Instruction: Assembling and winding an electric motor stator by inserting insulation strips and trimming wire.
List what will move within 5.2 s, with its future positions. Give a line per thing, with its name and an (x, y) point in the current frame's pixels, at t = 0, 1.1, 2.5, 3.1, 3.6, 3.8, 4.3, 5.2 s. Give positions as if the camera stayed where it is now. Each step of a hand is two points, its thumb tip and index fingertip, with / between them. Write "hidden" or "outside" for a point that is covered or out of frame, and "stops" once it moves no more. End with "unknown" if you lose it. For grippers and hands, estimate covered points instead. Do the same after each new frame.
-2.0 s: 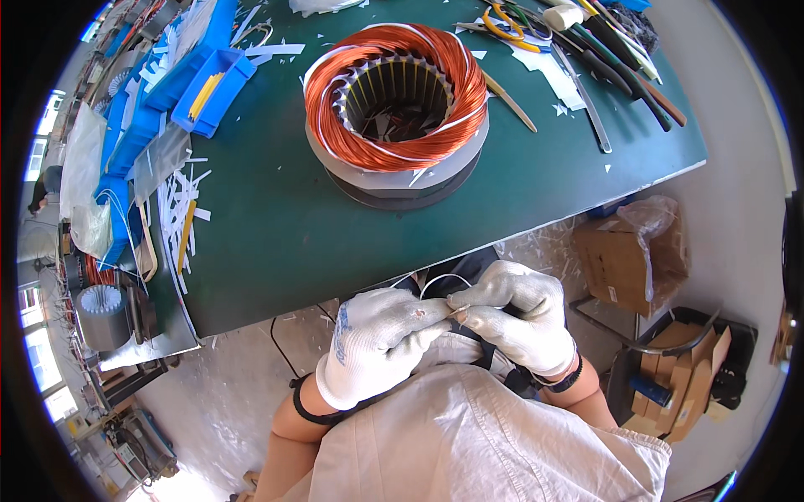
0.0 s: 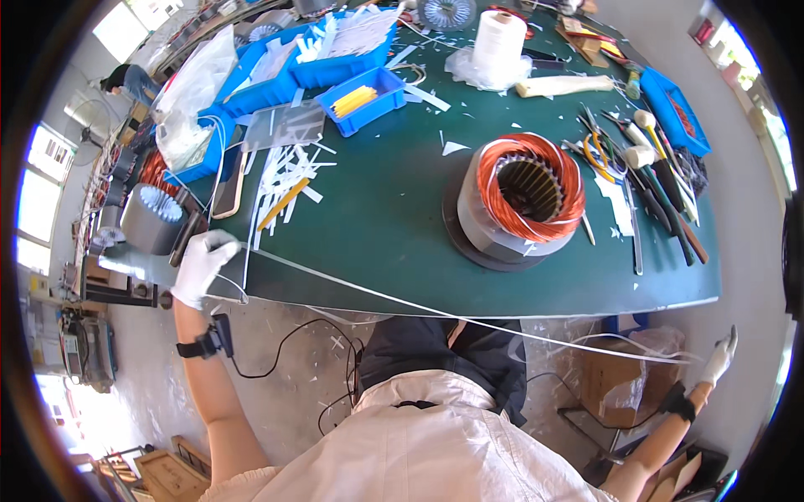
white binding cord: (452, 316) (466, 322) (543, 326) (509, 329) (497, 337) (489, 337) (487, 353) (491, 299)
left hand: (235, 246)/(235, 248) (416, 327)/(417, 318) (492, 352)/(493, 353) (479, 334)/(487, 350) (474, 340)/(489, 330) (481, 347)/(479, 336) (470, 344)/(464, 332) (475, 293)/(475, 288)
right hand: (729, 330)/(732, 324) (558, 344)/(568, 302) (584, 315)/(589, 309) (532, 337)/(535, 333) (504, 345)/(505, 337) (502, 341)/(502, 330) (494, 371)/(492, 357) (664, 217)/(662, 211)

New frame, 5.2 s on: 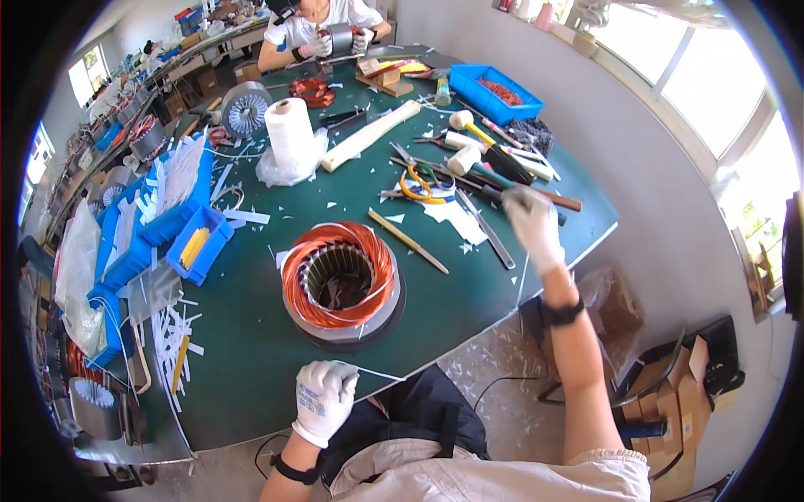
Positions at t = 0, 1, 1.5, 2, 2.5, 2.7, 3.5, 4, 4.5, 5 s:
white binding cord: (374, 373) (384, 379) (390, 384) (386, 376) (390, 375) (390, 376) (391, 342) (392, 321) (391, 346) (385, 435)
red lighter: hidden (449, 365) (427, 383) (419, 378) (421, 380) (420, 379) (487, 252) stops
left hand: (359, 375)/(353, 372) (415, 378)/(417, 370) (349, 370)/(363, 392) (347, 365)/(351, 385) (348, 364)/(353, 385) (349, 364)/(354, 385) (359, 342)/(352, 294) (351, 346)/(352, 295) (336, 335)/(333, 250) (342, 467)/(343, 442)
right hand: (508, 203)/(505, 198) (431, 394)/(458, 378) (403, 400)/(425, 388) (392, 393)/(409, 375) (403, 389)/(414, 377) (405, 386)/(415, 375) (441, 329)/(412, 304) (417, 335)/(396, 306) (401, 314)/(398, 302) (532, 325)/(514, 323)

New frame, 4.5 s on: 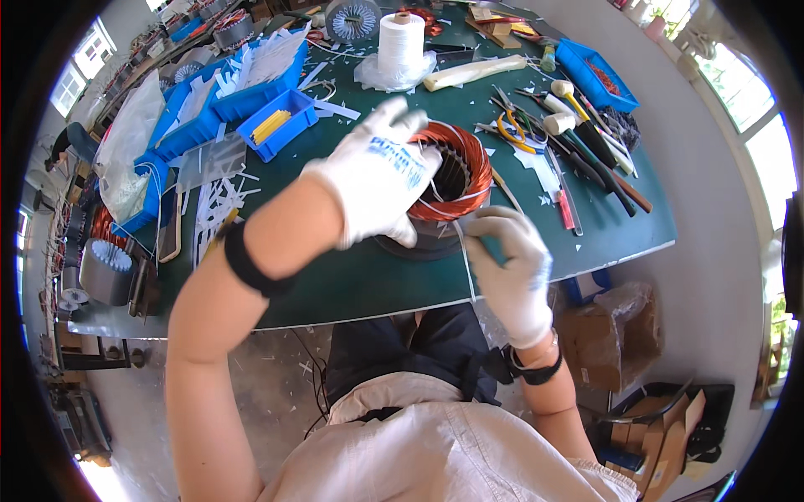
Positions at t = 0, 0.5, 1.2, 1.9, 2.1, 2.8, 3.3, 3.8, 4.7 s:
white binding cord: (466, 257) (421, 354) (357, 293) (402, 288) (407, 282) (436, 260) (430, 255) (446, 228) (458, 260)
left hand: (411, 232)/(435, 148) (359, 379)/(368, 355) (262, 405)/(264, 415) (379, 361)/(376, 350) (368, 335)/(386, 312) (413, 257)/(434, 273) (423, 250)/(445, 266) (426, 272)/(443, 248) (425, 233)/(430, 208)
right hand: (486, 228)/(489, 213) (596, 285)/(579, 279) (608, 285)/(608, 275) (529, 305)/(528, 289) (479, 278)/(490, 254) (459, 247)/(462, 230) (452, 259)/(452, 251) (452, 252)/(449, 243) (472, 299)/(472, 291)

